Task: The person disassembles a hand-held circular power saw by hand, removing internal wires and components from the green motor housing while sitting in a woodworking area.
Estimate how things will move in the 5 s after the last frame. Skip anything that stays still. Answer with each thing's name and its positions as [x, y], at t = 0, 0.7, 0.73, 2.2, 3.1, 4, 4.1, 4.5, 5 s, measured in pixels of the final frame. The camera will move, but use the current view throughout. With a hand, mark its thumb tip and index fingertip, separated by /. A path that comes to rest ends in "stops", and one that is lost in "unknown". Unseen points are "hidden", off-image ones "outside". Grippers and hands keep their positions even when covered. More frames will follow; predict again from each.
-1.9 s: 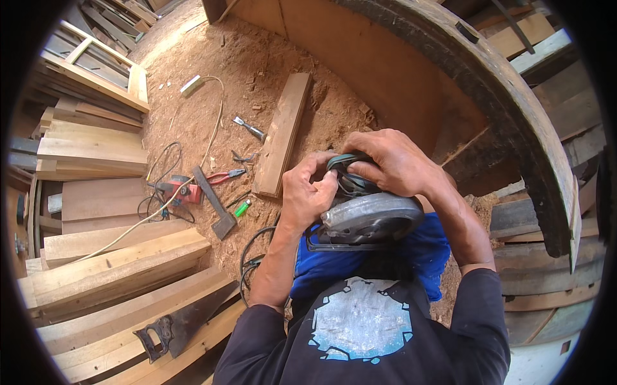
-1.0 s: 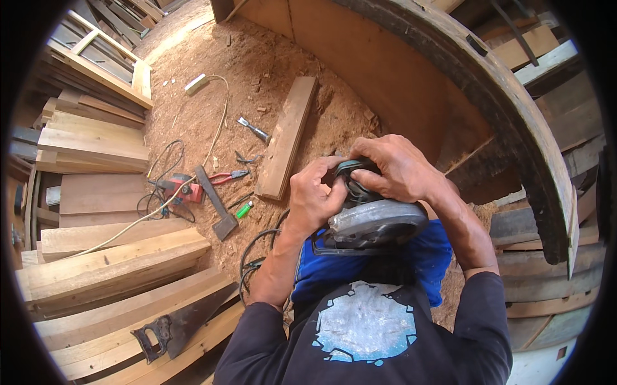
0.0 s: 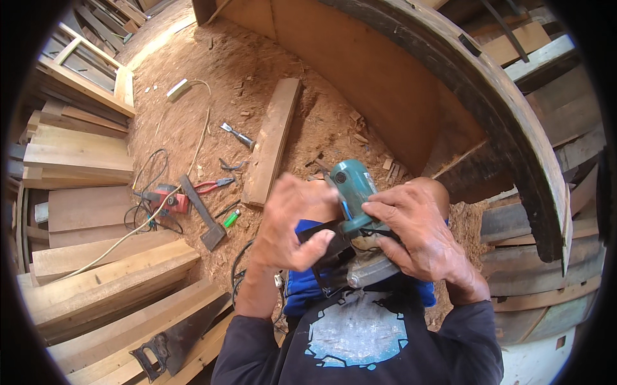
green circular saw: [359, 227] [346, 218] [342, 217] [356, 205] [347, 208] [355, 210] [356, 209] [356, 210] [352, 208]
black power cord: [239, 258] [239, 258] [239, 258] [239, 258] [258, 193] [277, 204] [279, 206] [285, 207] [288, 208]
left hand: [326, 236]/[329, 195] [314, 229]/[314, 211] [310, 230]/[308, 212] [333, 252]/[330, 221] [299, 245]/[308, 238] [320, 262]/[327, 251] [324, 268]/[327, 253] [340, 273]/[330, 252] [338, 268]/[328, 251]
right hand: [382, 241]/[369, 209] [375, 263]/[387, 195] [373, 260]/[385, 191] [349, 302]/[347, 245] [352, 297]/[345, 258] [352, 291]/[355, 269] [353, 290]/[358, 270] [357, 285]/[362, 266] [360, 275]/[360, 246]

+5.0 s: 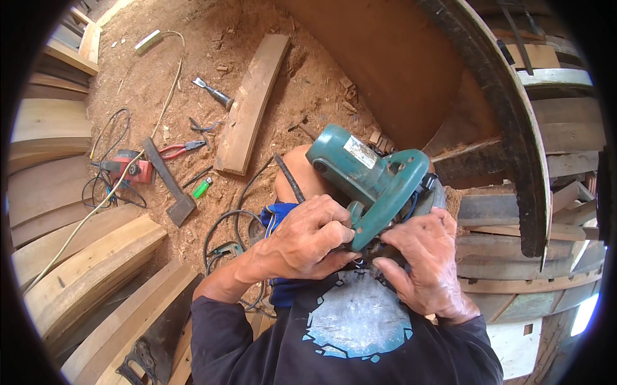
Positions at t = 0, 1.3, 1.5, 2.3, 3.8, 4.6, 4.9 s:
black power cord: [291, 181] [302, 188] [306, 192] [294, 233] [273, 190] stops
left hand: [352, 254]/[349, 238] [276, 196]/[274, 157] [284, 185]/[289, 165] [287, 244]/[286, 225] [343, 246]/[343, 234] [344, 247]/[339, 234] [338, 245]/[340, 235]
right hand: [381, 264]/[388, 234] [380, 255]/[381, 238] [381, 254]/[382, 234] [384, 252]/[388, 234] [381, 261]/[384, 241] stops

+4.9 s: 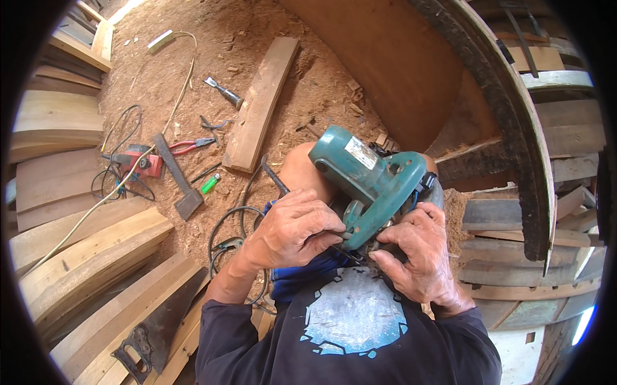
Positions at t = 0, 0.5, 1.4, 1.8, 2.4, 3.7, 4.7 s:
green circular saw: [376, 189] [375, 188] [373, 188] [373, 192] [375, 192] [374, 193] [373, 173]
black power cord: [276, 181] [273, 181] [274, 180] [287, 181] [282, 185] [284, 187] [293, 159]
left hand: [338, 238]/[339, 228] [334, 235]/[337, 233] [334, 238]/[341, 228] [339, 237]/[346, 228] [337, 237]/[342, 228] [336, 239]/[339, 230] [342, 207]/[347, 190]
right hand: [376, 258]/[382, 239] [379, 260]/[382, 246] [375, 255]/[377, 242] [377, 258]/[383, 241] [369, 259]/[375, 246] [365, 259]/[376, 244] [363, 215]/[366, 206]

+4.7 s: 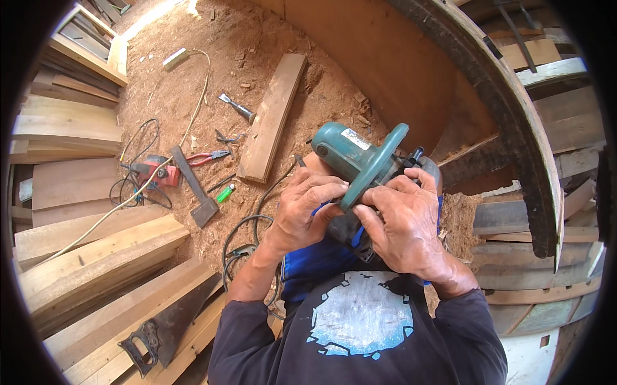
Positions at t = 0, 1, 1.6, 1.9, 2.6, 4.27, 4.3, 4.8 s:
green circular saw: [370, 173] [371, 167] [381, 178] [380, 174] [383, 175] [366, 163] stops
black power cord: [297, 164] [295, 164] [303, 172] [304, 172] [319, 188] [316, 156] stops
left hand: [344, 207]/[346, 189] [359, 225]/[354, 185] [373, 251]/[360, 213] [376, 248]/[364, 212] [379, 245]/[372, 220] [347, 187]/[340, 169] stops
right hand: [362, 213]/[364, 204] [373, 221]/[378, 210] [384, 239]/[401, 227] [393, 237]/[386, 200] [398, 244]/[385, 222] [374, 199]/[371, 183] [372, 200]/[369, 185] [377, 190]/[378, 182]

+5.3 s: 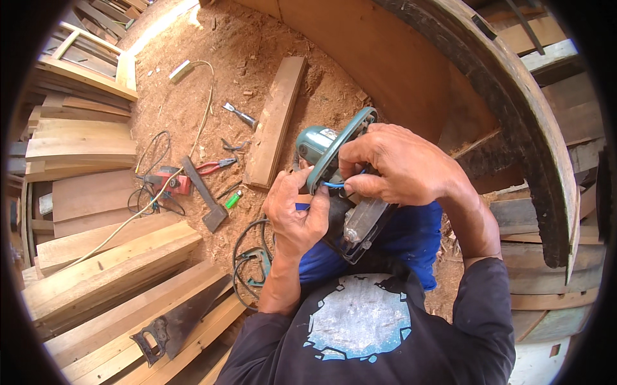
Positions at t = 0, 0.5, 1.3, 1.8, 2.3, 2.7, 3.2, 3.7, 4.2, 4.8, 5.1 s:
left hand: [321, 186]/[312, 171] [318, 188]/[310, 168] [326, 176]/[308, 176] [321, 180]/[304, 175] [323, 179]/[305, 174] [323, 177]/[305, 176] [325, 168]/[305, 177] [325, 184]/[292, 174] [350, 178]/[297, 156] [330, 178]/[301, 150] [330, 197]/[304, 189]
right hand: [356, 188]/[356, 174] [348, 169]/[358, 159] [369, 161]/[363, 152] [363, 164]/[365, 148] [363, 172]/[376, 164] [356, 164]/[362, 153] [350, 142]/[357, 123] [338, 143]/[340, 124] [340, 151]/[342, 125] [343, 145]/[346, 127] [341, 146]/[342, 127]

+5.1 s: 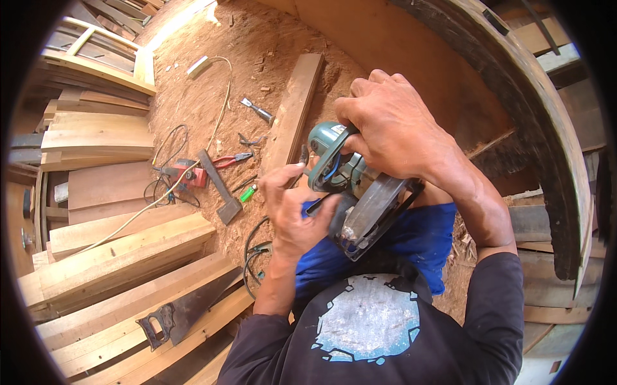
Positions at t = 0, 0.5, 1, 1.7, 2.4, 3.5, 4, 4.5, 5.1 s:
green circular saw: [357, 185] [359, 183] [358, 186] [355, 188] [356, 188] [359, 196] [360, 196] [359, 198] [361, 192]
left hand: [338, 194]/[311, 186] [359, 170]/[318, 171] [354, 201]/[303, 193] [357, 169]/[308, 158] [338, 179]/[314, 165] [334, 187]/[315, 160] [331, 184]/[314, 157] [332, 184]/[312, 158] [328, 181]/[312, 153]
right hand: [349, 143]/[350, 124] [355, 139]/[349, 116] [352, 146]/[344, 117] [354, 141]/[344, 108] [347, 151]/[337, 115] [358, 166]/[327, 123] [354, 151]/[334, 132] [355, 154]/[338, 128] [348, 155]/[335, 126]

